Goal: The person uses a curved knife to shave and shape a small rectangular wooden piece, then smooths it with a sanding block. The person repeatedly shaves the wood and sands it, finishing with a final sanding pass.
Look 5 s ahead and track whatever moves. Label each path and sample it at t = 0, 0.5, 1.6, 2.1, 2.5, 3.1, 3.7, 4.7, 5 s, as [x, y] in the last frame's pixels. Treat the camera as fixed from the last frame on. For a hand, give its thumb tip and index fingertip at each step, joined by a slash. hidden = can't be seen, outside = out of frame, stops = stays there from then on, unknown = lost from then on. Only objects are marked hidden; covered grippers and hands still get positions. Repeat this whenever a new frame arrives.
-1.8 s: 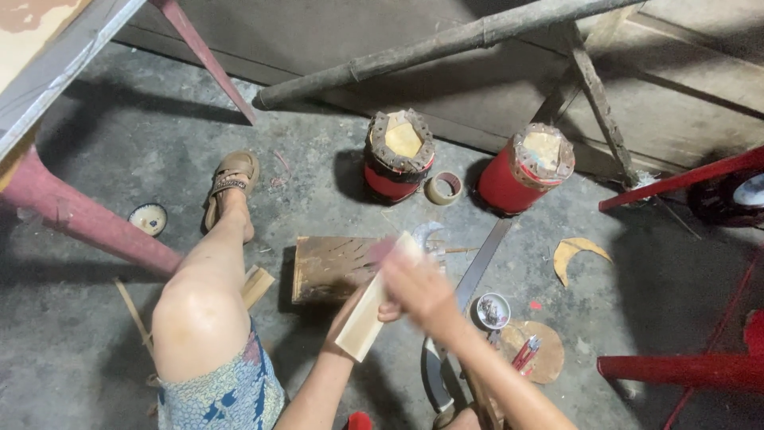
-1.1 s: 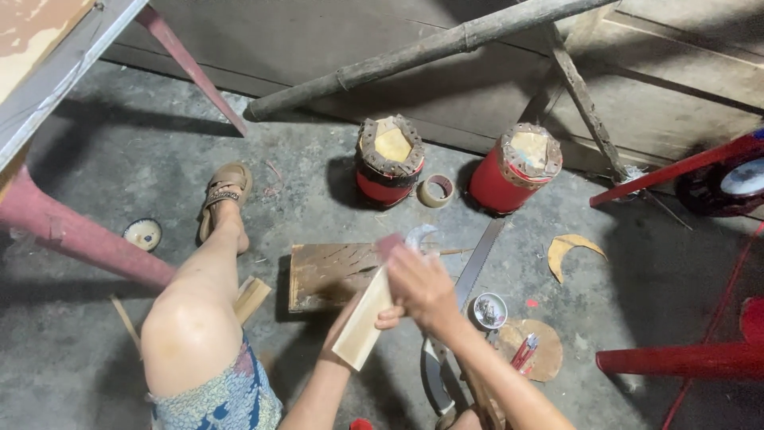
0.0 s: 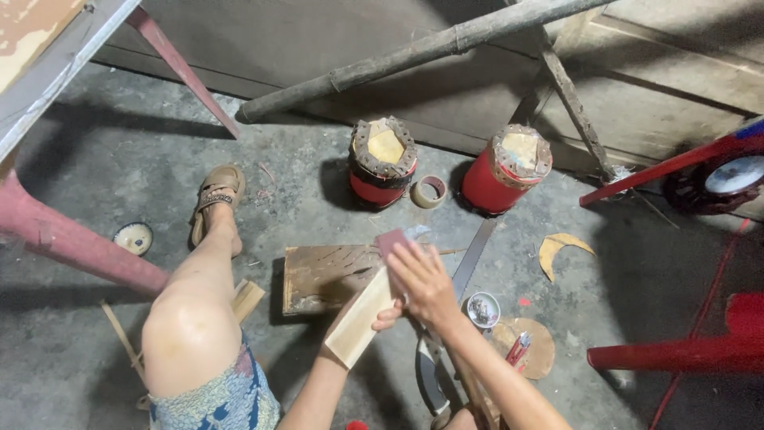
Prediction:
maroon sanding block: [394, 251] [381, 263] [400, 256] [363, 297] [362, 289] [375, 276] [385, 263] [395, 267] [385, 280]
left hand: [378, 283]/[402, 286] [374, 286]/[389, 303] [376, 287]/[392, 289] [380, 287]/[394, 292] [383, 281]/[403, 285] [384, 282]/[408, 282] [383, 291]/[395, 295] [388, 284]/[395, 272] [385, 283]/[389, 266]
right hand: [386, 284]/[389, 256] [392, 296]/[394, 313] [405, 287]/[395, 261] [364, 321]/[359, 305] [373, 310]/[362, 298] [381, 301]/[373, 286] [378, 275]/[375, 270] [400, 294]/[386, 271] [387, 310]/[375, 287]

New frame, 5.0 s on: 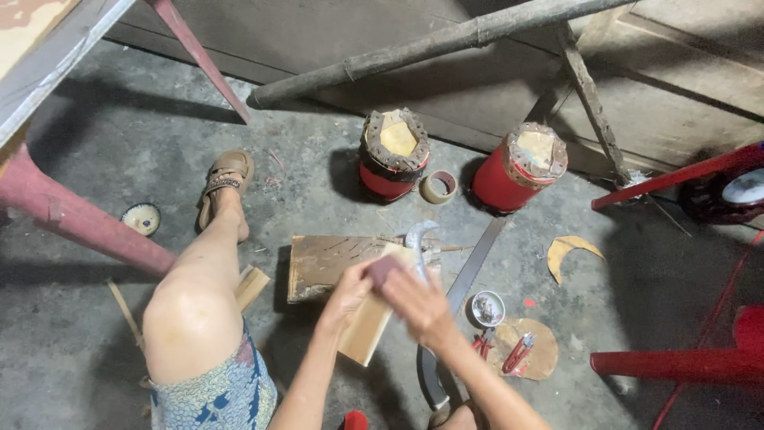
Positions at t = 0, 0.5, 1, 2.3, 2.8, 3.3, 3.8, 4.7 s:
small rectangular pale wooden piece: [375, 307] [383, 309] [371, 305] [374, 275] [376, 284] [391, 311] stops
maroon sanding block: [387, 275] [420, 247] [385, 279] [340, 321] [360, 296] [426, 243] [409, 258] [410, 252]
left hand: [386, 277]/[391, 260] [393, 276]/[394, 265] [382, 268]/[385, 255] [372, 256]/[387, 262] [381, 269]/[386, 258] [408, 282]/[408, 279] [401, 279]/[403, 271] [398, 275]/[398, 266]
right hand: [388, 305]/[377, 281] [424, 281]/[416, 251] [393, 310]/[379, 283] [346, 342]/[339, 335] [372, 321]/[357, 310] [426, 282]/[421, 248] [408, 294]/[407, 263] [412, 294]/[407, 259]

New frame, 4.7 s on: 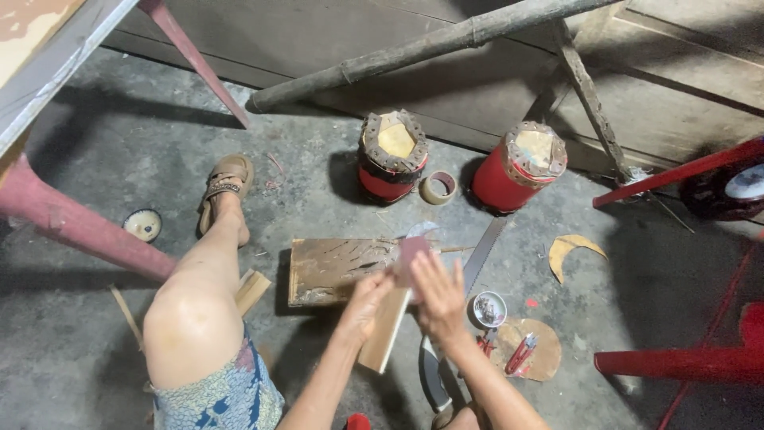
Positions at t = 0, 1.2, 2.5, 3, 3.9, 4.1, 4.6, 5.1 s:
small rectangular pale wooden piece: [392, 312] [371, 277] [363, 255] [419, 277] [424, 280] [423, 276] [428, 282] [418, 279]
maroon sanding block: [413, 256] [360, 306] [393, 290] [449, 280] [465, 228] [440, 246] [468, 229] [449, 238]
left hand: [401, 279]/[402, 270] [366, 257]/[365, 244] [328, 242]/[329, 227] [388, 317]/[404, 263] [416, 313]/[426, 262] [420, 306]/[421, 259] [421, 312]/[427, 271] [415, 309]/[420, 268]
right hand: [415, 298]/[410, 263] [364, 334]/[362, 320] [421, 298]/[405, 288] [475, 269]/[462, 270] [463, 251]/[459, 238] [435, 273]/[431, 255] [468, 253]/[456, 232] [443, 253]/[437, 240]

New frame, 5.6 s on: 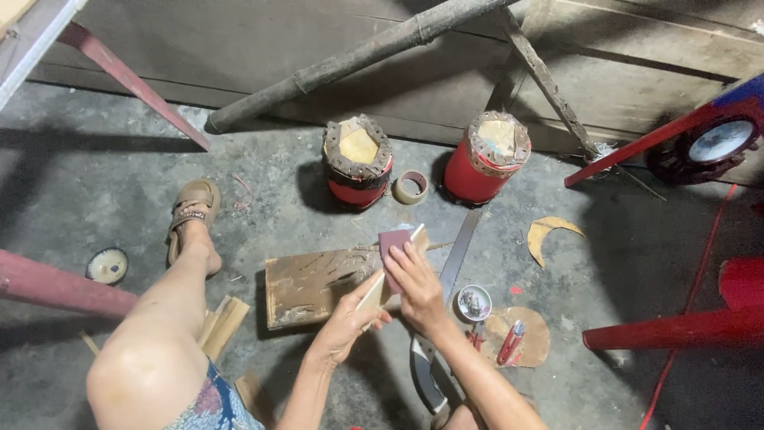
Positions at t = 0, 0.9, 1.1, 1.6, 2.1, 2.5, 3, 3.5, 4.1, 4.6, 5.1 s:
small rectangular pale wooden piece: [386, 279] [380, 284] [380, 281] [389, 281] [389, 283] [383, 286] [388, 287] [385, 289] [380, 268] [388, 248] [367, 271]
maroon sanding block: [395, 253] [413, 235] [410, 240] [436, 222] [432, 222] [420, 221] [426, 222] [421, 225] [369, 265] [429, 226] [380, 263]
left hand: [385, 313]/[388, 269] [378, 314]/[378, 270] [380, 314]/[377, 268] [381, 319]/[385, 273] [382, 316]/[385, 272] [383, 317]/[386, 271] [382, 319]/[385, 273] [375, 320]/[381, 274] [358, 308]/[363, 267] [405, 331]/[394, 278] [359, 292]/[353, 261]
right hand: [390, 277]/[387, 260] [397, 260]/[399, 244] [386, 263]/[398, 248] [427, 250]/[424, 225] [424, 247]/[421, 229] [424, 251]/[411, 228] [424, 248]/[419, 224] [419, 253]/[411, 225] [368, 302]/[355, 275] [431, 243]/[430, 219] [389, 278]/[372, 267]

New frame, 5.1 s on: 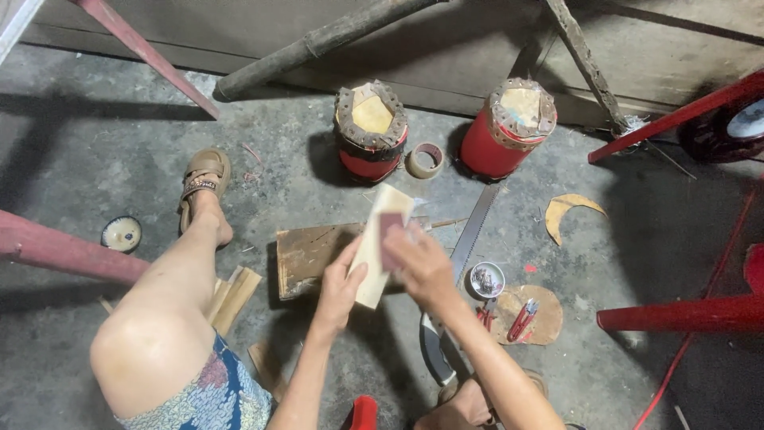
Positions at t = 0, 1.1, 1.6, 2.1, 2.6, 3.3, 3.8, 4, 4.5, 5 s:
small rectangular pale wooden piece: [377, 245] [396, 264] [354, 244] [351, 256] [355, 239] [362, 236] [369, 243] [371, 244] [383, 263] [379, 258]
maroon sanding block: [392, 236] [451, 215] [563, 292] [562, 353] [560, 364] stops
curved knife with wooden handle: [441, 328] [441, 328] [441, 328] [441, 328] [420, 264] [338, 288] [361, 267] [362, 271] [417, 225] [447, 231]
left hand: [369, 266]/[364, 234] [373, 275]/[377, 246] [334, 253]/[335, 243] [335, 264]/[339, 257] [343, 259]/[352, 243] [352, 255]/[351, 260] [359, 252]/[361, 261] [357, 242]/[370, 237] [373, 261]/[380, 250] [366, 261]/[373, 251]
right hand: [400, 252]/[383, 241] [468, 233]/[451, 208] [572, 300]/[580, 297] [581, 367]/[597, 383] [423, 291]/[439, 262] [402, 305]/[413, 308] [423, 295]/[426, 293] [417, 296]/[424, 296] [452, 260]/[459, 268] [456, 266]/[460, 267]

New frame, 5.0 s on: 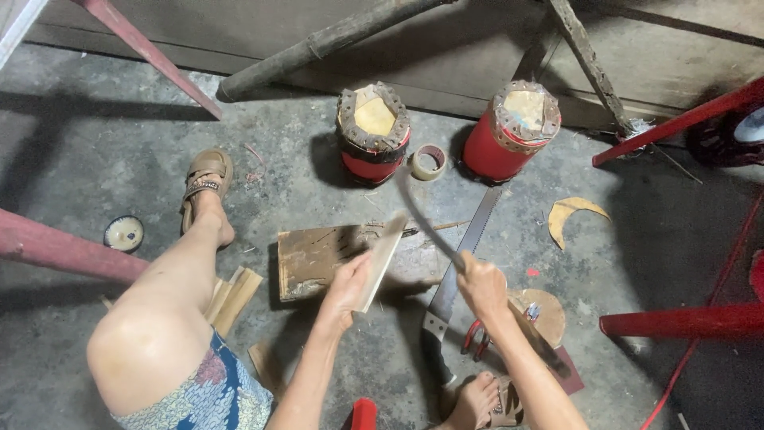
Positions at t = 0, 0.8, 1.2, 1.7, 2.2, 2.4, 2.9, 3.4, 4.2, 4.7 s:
curved knife with wooden handle: [448, 251] [437, 257] [436, 258] [411, 274] [398, 300] [424, 258] [416, 268] [442, 240] [424, 259] [436, 250]
left hand: [368, 265]/[375, 255] [368, 262]/[372, 250] [363, 258]/[371, 252] [366, 258]/[360, 277] [343, 243]/[375, 256] [366, 265]/[370, 274] [365, 268]/[372, 276] [378, 267]/[382, 279] [371, 268]/[371, 259] [374, 270]/[378, 252]
right hand: [459, 270]/[462, 270] [454, 267]/[456, 273] [453, 273]/[457, 274] [429, 283]/[432, 287] [426, 291]/[429, 296] [436, 276]/[443, 276] [434, 276]/[440, 279] [452, 259]/[457, 264] [437, 266]/[445, 272] [447, 265]/[451, 269]

